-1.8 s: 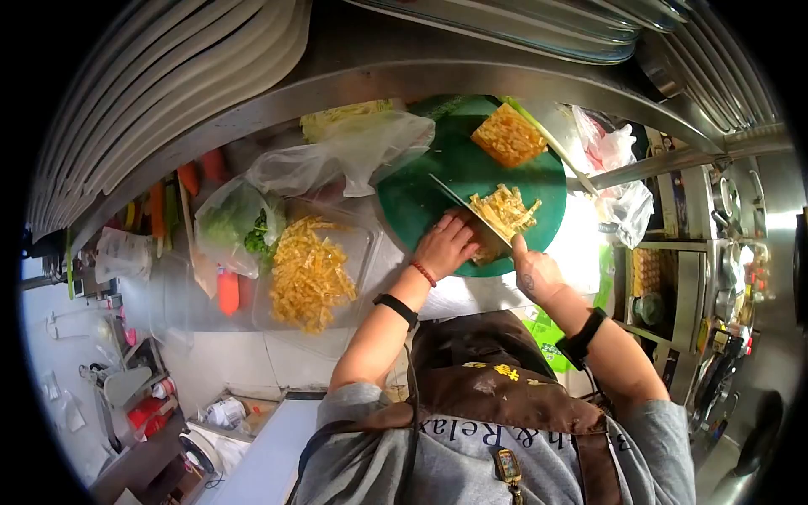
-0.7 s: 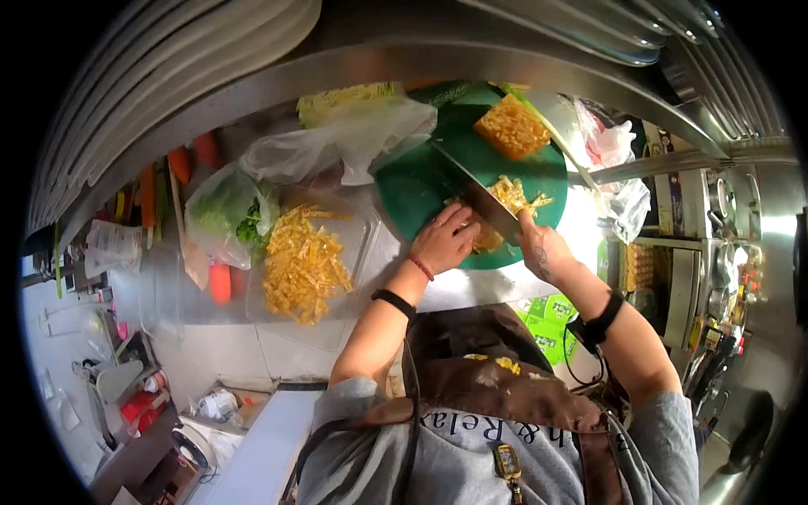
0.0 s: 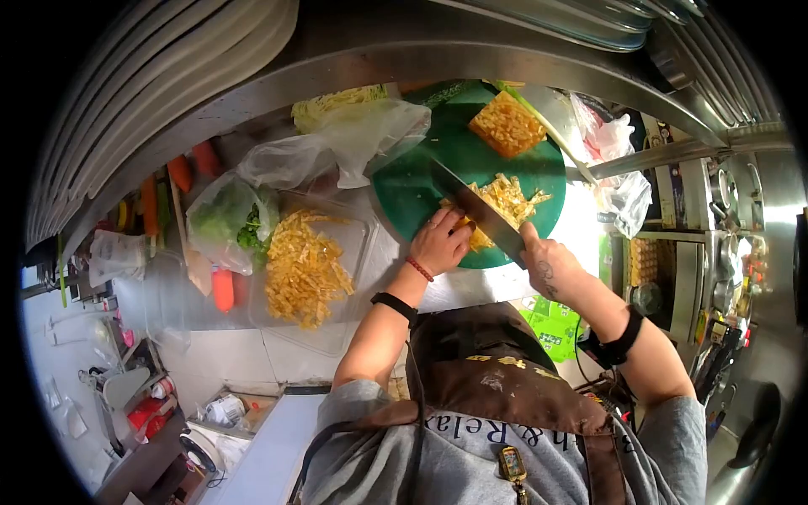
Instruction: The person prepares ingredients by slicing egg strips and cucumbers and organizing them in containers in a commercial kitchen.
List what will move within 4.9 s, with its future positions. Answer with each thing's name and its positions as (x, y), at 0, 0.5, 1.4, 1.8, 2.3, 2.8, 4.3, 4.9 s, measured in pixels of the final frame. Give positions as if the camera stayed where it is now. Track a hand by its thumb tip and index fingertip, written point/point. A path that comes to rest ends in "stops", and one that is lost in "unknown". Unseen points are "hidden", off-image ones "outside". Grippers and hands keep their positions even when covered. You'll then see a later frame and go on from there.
steel cleaver: (477, 210) (473, 191) (478, 196) (473, 212) (486, 214) (465, 197) (441, 212) (424, 212)
left hand: (464, 240)/(469, 230) (443, 245)/(455, 233) (448, 243)/(459, 228) (453, 236)/(456, 227) (446, 241)/(456, 236) (458, 233)/(461, 229) (445, 242)/(448, 236) (440, 242)/(441, 237)
right hand: (524, 255)/(527, 237) (518, 240)/(522, 221) (522, 240)/(525, 222) (521, 258)/(525, 245) (532, 263)/(536, 249) (518, 243)/(514, 226) (498, 249)/(500, 235) (505, 249)/(494, 230)

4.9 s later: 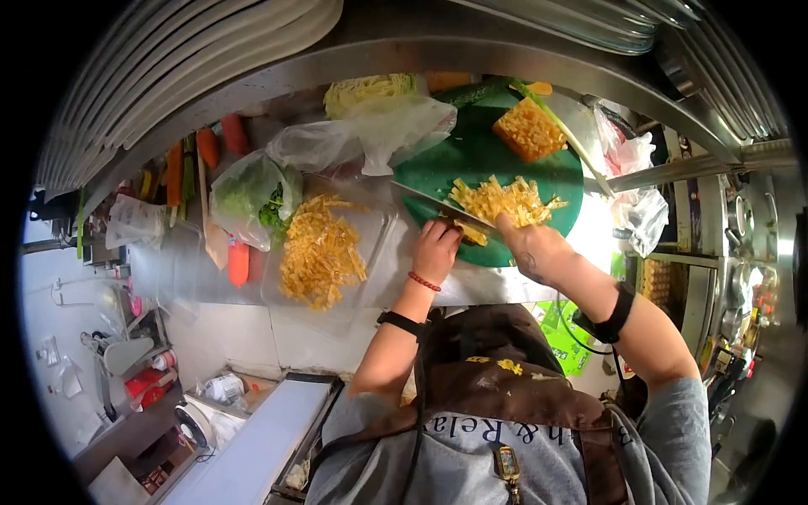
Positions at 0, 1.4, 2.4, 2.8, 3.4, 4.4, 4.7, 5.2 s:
steel cleaver: (443, 205) (565, 225) (376, 245) (515, 222) (428, 214) (591, 192) (586, 191) (557, 203)
thick golden food block: (530, 130) (530, 130) (530, 130) (530, 130) (530, 130) (537, 141) (525, 157) (498, 188)
batch of golden slices and strips: (500, 207) (505, 209) (326, 226) (325, 225) (325, 225) hidden hidden hidden
left hand: (457, 237)/(458, 232) (499, 225)/(463, 190) (355, 235)/(319, 227) (433, 211)/(417, 192) (348, 234)/(334, 217) (515, 111)/(505, 94) (516, 120)/(506, 105) (493, 182)/(482, 162)
right hand: (518, 248)/(509, 228) (557, 266)/(559, 265) (410, 298)/(413, 285) (526, 276)/(528, 274) (476, 269)/(475, 255) (599, 247)/(600, 242) (597, 240)/(604, 242) (582, 258)/(593, 261)

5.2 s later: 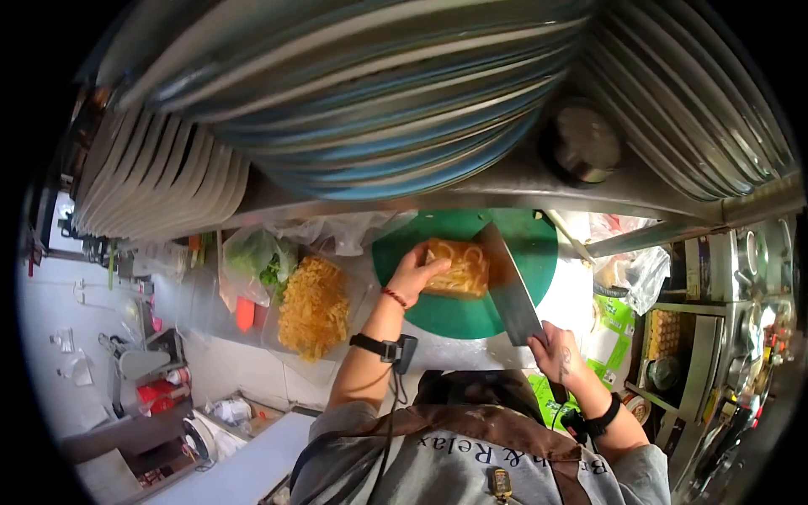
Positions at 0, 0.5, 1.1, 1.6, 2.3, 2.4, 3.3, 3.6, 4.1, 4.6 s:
steel cleaver: (509, 284) (473, 284) (460, 286) (444, 265) (446, 289) (440, 282) (436, 291) (428, 283) (416, 269) (520, 251)
thick golden food block: (456, 268) (434, 299) (435, 307) (433, 305) (432, 308) (430, 306) (431, 307) (427, 309) (424, 315) (415, 289)
left hand: (448, 264)/(444, 241) (430, 294)/(430, 275) (433, 294)/(433, 278) (430, 291)/(428, 279) (428, 296)/(425, 281) (426, 293)/(424, 280) (425, 295)/(421, 283) (423, 294)/(418, 281) (422, 300)/(417, 285) (414, 301)/(410, 275)
right hand: (531, 338)/(543, 341) (522, 344)/(525, 328) (500, 337)/(506, 326) (476, 319)/(481, 310) (491, 336)/(494, 317) (485, 327)/(490, 311) (486, 338)/(488, 315) (471, 324)/(478, 311) (462, 320)/(460, 300) (543, 310)/(555, 288)

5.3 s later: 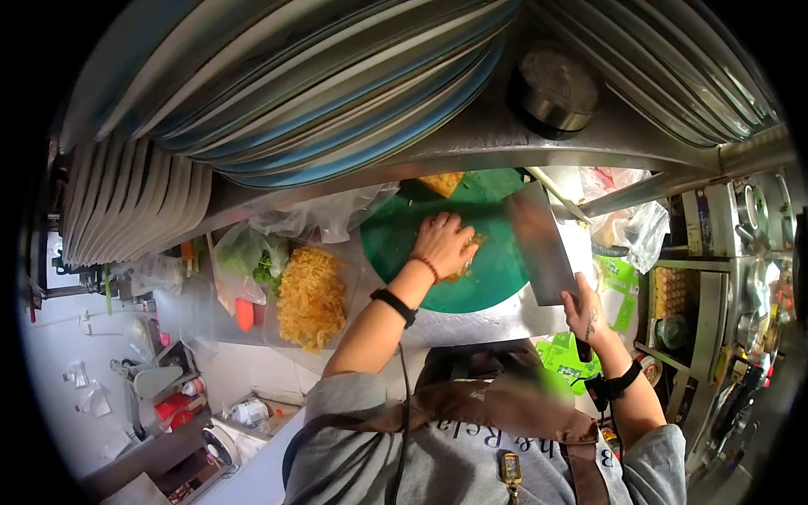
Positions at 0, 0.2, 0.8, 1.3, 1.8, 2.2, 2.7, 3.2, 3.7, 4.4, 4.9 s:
steel cleaver: (540, 242) (511, 246) (459, 230) (439, 223) (439, 232) (441, 231) (428, 227) (426, 238) (440, 248) (427, 253) (424, 244)
left hand: (472, 251)/(466, 240) (463, 257)/(463, 237) (452, 256)/(452, 245) (449, 257)/(450, 248) (447, 262)/(445, 250) (446, 261)/(443, 249) (443, 270)/(440, 254) (442, 273)/(438, 256) (440, 273)/(438, 257) (434, 278)/(432, 264) (433, 278)/(429, 264)
right hand: (565, 294)/(572, 285) (552, 292)/(554, 278) (517, 271)/(510, 255) (507, 257)/(499, 240) (500, 270)/(494, 253) (498, 273)/(495, 260) (487, 264)/(480, 250) (486, 268)/(478, 250) (487, 285)/(487, 272) (482, 287)/(478, 270) (475, 273)/(468, 256)

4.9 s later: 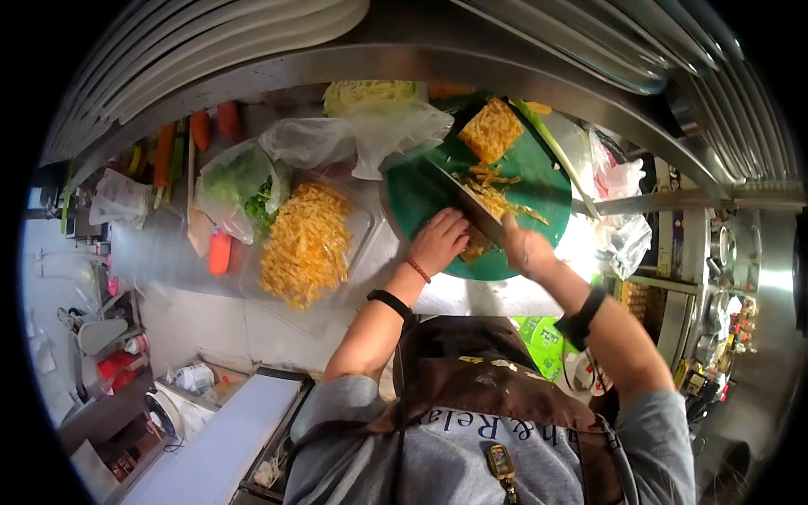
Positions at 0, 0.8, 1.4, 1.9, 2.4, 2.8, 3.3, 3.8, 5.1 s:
steel cleaver: (465, 201) (451, 198) (446, 206) (451, 223) (437, 214) (444, 222) (454, 225) (445, 237) (521, 208)
left hand: (463, 239)/(463, 223) (459, 244)/(458, 231) (449, 251)/(454, 244) (446, 247)/(451, 242) (444, 248)/(447, 243) (443, 246)/(447, 240) (439, 254)/(442, 250) (435, 254)/(437, 250) (504, 227)/(490, 189)
right hand: (514, 239)/(508, 222) (515, 241)/(513, 227) (504, 239)/(502, 227) (500, 263)/(504, 251) (502, 253)/(497, 231) (503, 263)/(496, 241) (506, 267)/(509, 254) (490, 287)/(493, 271) (526, 251)/(531, 256)

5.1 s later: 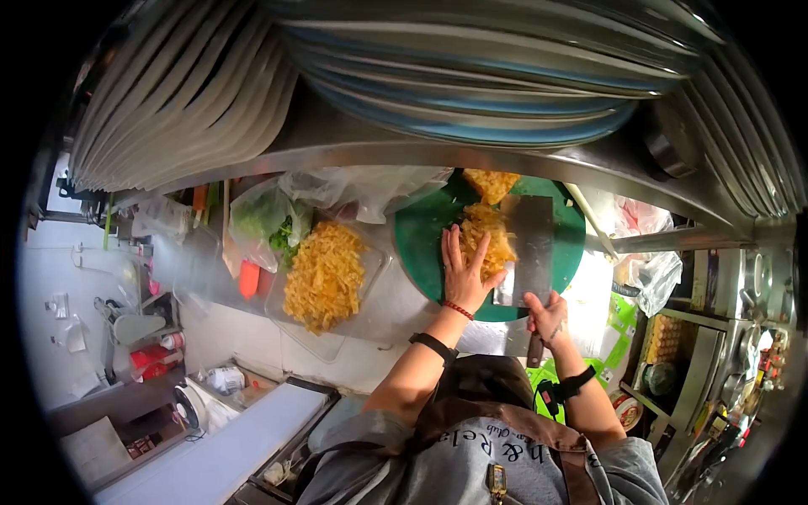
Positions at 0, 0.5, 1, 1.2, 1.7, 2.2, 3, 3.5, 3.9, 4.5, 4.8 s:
steel cleaver: (526, 250) (540, 252) (484, 263) (462, 276) (387, 302) (499, 263) (385, 291) (620, 350) (593, 336) (399, 308) (545, 297)
batch of golden slices and strips: (487, 240) (489, 241) (467, 248) (440, 256) (319, 271) (327, 273) hidden hidden hidden hidden hidden
left hand: (504, 271)/(488, 234) (502, 271)/(482, 234) (490, 281)/(472, 240) (468, 297)/(439, 254) (326, 282)/(323, 266) (468, 216)/(459, 193) (328, 247)/(327, 234) (576, 338)/(581, 307) (600, 323)/(607, 304) (328, 292)/(311, 277) (482, 225)/(471, 187)
right hand: (528, 294)/(535, 299) (532, 297)/(537, 300) (471, 319)/(480, 319) (451, 337)/(459, 329) (420, 348)/(423, 340) (487, 310)/(495, 310) (415, 352)/(427, 345) (594, 393)/(598, 389) (574, 374)/(578, 373) (451, 361)/(463, 356) (540, 358)/(543, 352)

